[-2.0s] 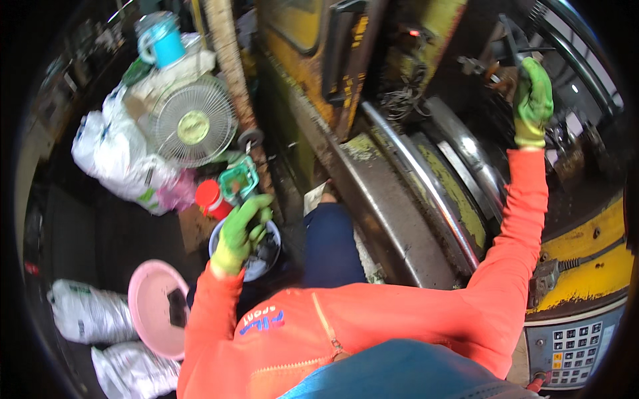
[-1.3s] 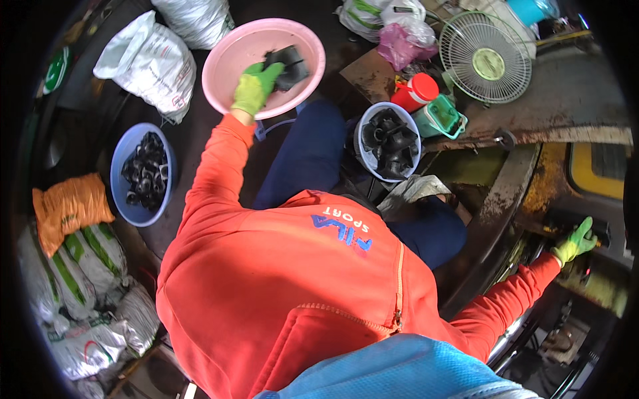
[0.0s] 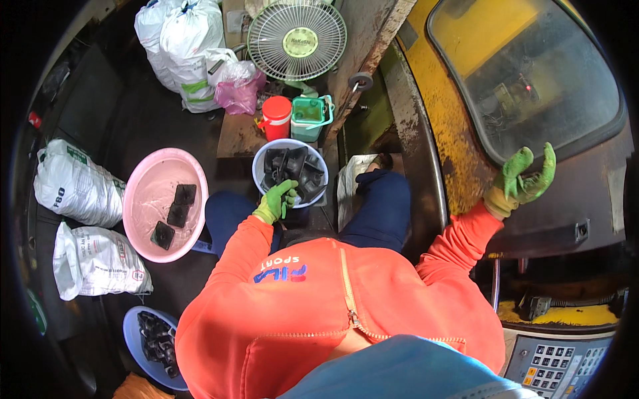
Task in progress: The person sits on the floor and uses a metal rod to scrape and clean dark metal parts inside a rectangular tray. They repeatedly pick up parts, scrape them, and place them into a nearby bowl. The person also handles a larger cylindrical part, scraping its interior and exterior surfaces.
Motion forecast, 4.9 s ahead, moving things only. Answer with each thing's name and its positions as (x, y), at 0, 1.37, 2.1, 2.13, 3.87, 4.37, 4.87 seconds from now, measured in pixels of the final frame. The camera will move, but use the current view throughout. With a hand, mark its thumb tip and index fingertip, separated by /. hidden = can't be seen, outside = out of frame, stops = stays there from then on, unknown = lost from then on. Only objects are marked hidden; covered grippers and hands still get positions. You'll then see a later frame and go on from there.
yellow sliding machine door with window: (519, 115) (499, 173) stops
dark-handled metal scraping tool: hidden hidden hidden hidden hidden (362, 155) (331, 154)
black horn-shaped part with round neck: hidden hidden hidden hidden hidden (297, 163) (307, 177)
left hand: (290, 182)/(297, 185) (288, 196)/(292, 198) (289, 198)/(292, 201) (289, 197)/(292, 201) (306, 173)/(310, 175) (289, 182)/(296, 176) (306, 214)/(313, 186)
right hand: (528, 150)/(547, 151) (560, 234)/(575, 242) (560, 238)/(572, 237) (560, 237)/(572, 236) (448, 169)/(452, 152) (362, 134)/(356, 132) (333, 147)/(326, 153)

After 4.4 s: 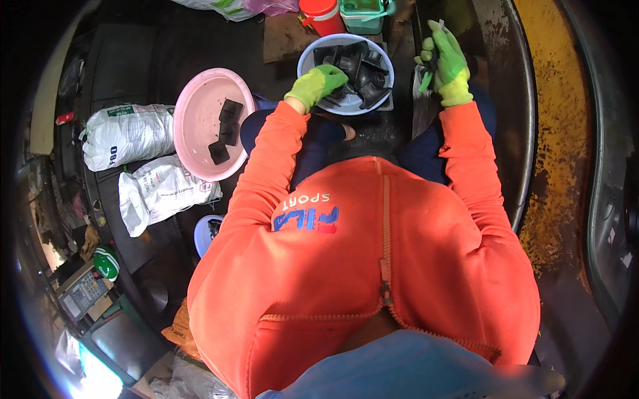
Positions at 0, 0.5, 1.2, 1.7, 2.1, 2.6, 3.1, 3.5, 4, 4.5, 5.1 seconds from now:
dark-handled metal scraping tool: (432, 58) (391, 54) hidden hidden hidden hidden hidden hidden hidden hidden (382, 58)
black horn-shaped part with round neck: (349, 64) (368, 76) (362, 66) (373, 71) (373, 107) (379, 73) (374, 105) (385, 68) (378, 89) (369, 107) (342, 82)
left hand: (340, 86)/(349, 79) (367, 119)/(377, 86) (381, 69)/(360, 41) (389, 75)/(380, 54) (376, 128)/(396, 106) (395, 83)/(385, 53) (382, 127)/(396, 101) (375, 101)/(389, 46) (388, 103)/(391, 74) (369, 125)/(387, 93) (314, 59)/(342, 48)
right hand: (430, 31)/(422, 27) (391, 44)/(385, 51) (370, 75)/(370, 49) (362, 87)/(362, 52) (377, 99)/(358, 80) (365, 81)/(366, 53) (378, 106)/(361, 77) (363, 90)/(365, 49) (363, 105)/(355, 73) (371, 78)/(357, 72) (370, 55)/(375, 44)

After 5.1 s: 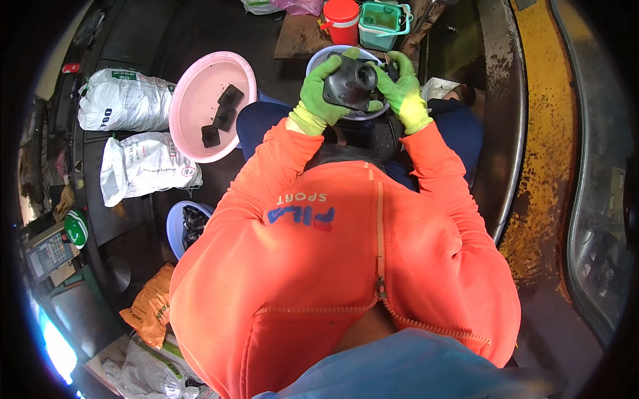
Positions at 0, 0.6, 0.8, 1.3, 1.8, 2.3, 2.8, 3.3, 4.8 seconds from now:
dark-handled metal scraping tool: (391, 70) (368, 78) (368, 78) (365, 74) (385, 61) (398, 60) (366, 82) (356, 101) (420, 73)
black horn-shaped part with round neck: (350, 84) (337, 77) (338, 69) (343, 53) (343, 61) (332, 82) (331, 78) (323, 65) hidden
left hand: (330, 57)/(358, 53) (327, 63)/(347, 45) (329, 62)/(344, 36) (348, 67)/(345, 22) (349, 85)/(327, 11) (312, 64)/(352, 53) (315, 70)/(345, 42) (322, 81)/(327, 26) (314, 78)/(317, 63)
right hand: (381, 65)/(387, 56) (373, 86)/(368, 73) (368, 85)/(362, 76) (371, 75)/(358, 81) (381, 63)/(364, 63) (383, 67)/(378, 56) (368, 91)/(364, 77) (358, 92)/(344, 98) (424, 61)/(416, 56)

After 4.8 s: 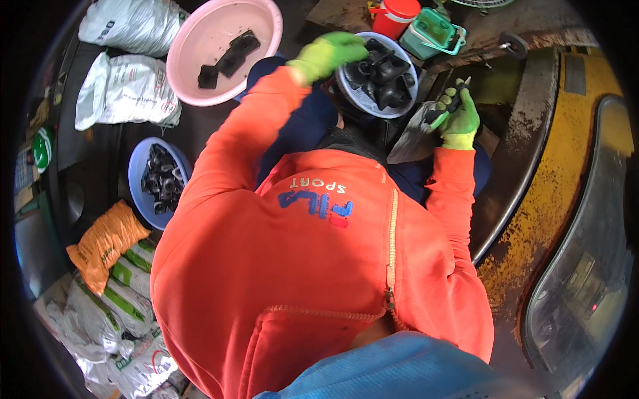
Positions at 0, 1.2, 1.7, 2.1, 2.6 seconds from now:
black horn-shaped part with round neck: (367, 62) (416, 97) (414, 118) (401, 146) (432, 112)
left hand: (352, 58)/(361, 45) (428, 113)/(430, 76) (423, 143)/(443, 107) (389, 166)/(432, 155) (441, 131)/(446, 95)
right hand: (464, 90)/(459, 82) (419, 108)/(417, 82) (392, 130)/(406, 87) (389, 133)/(391, 102) (440, 108)/(432, 77)

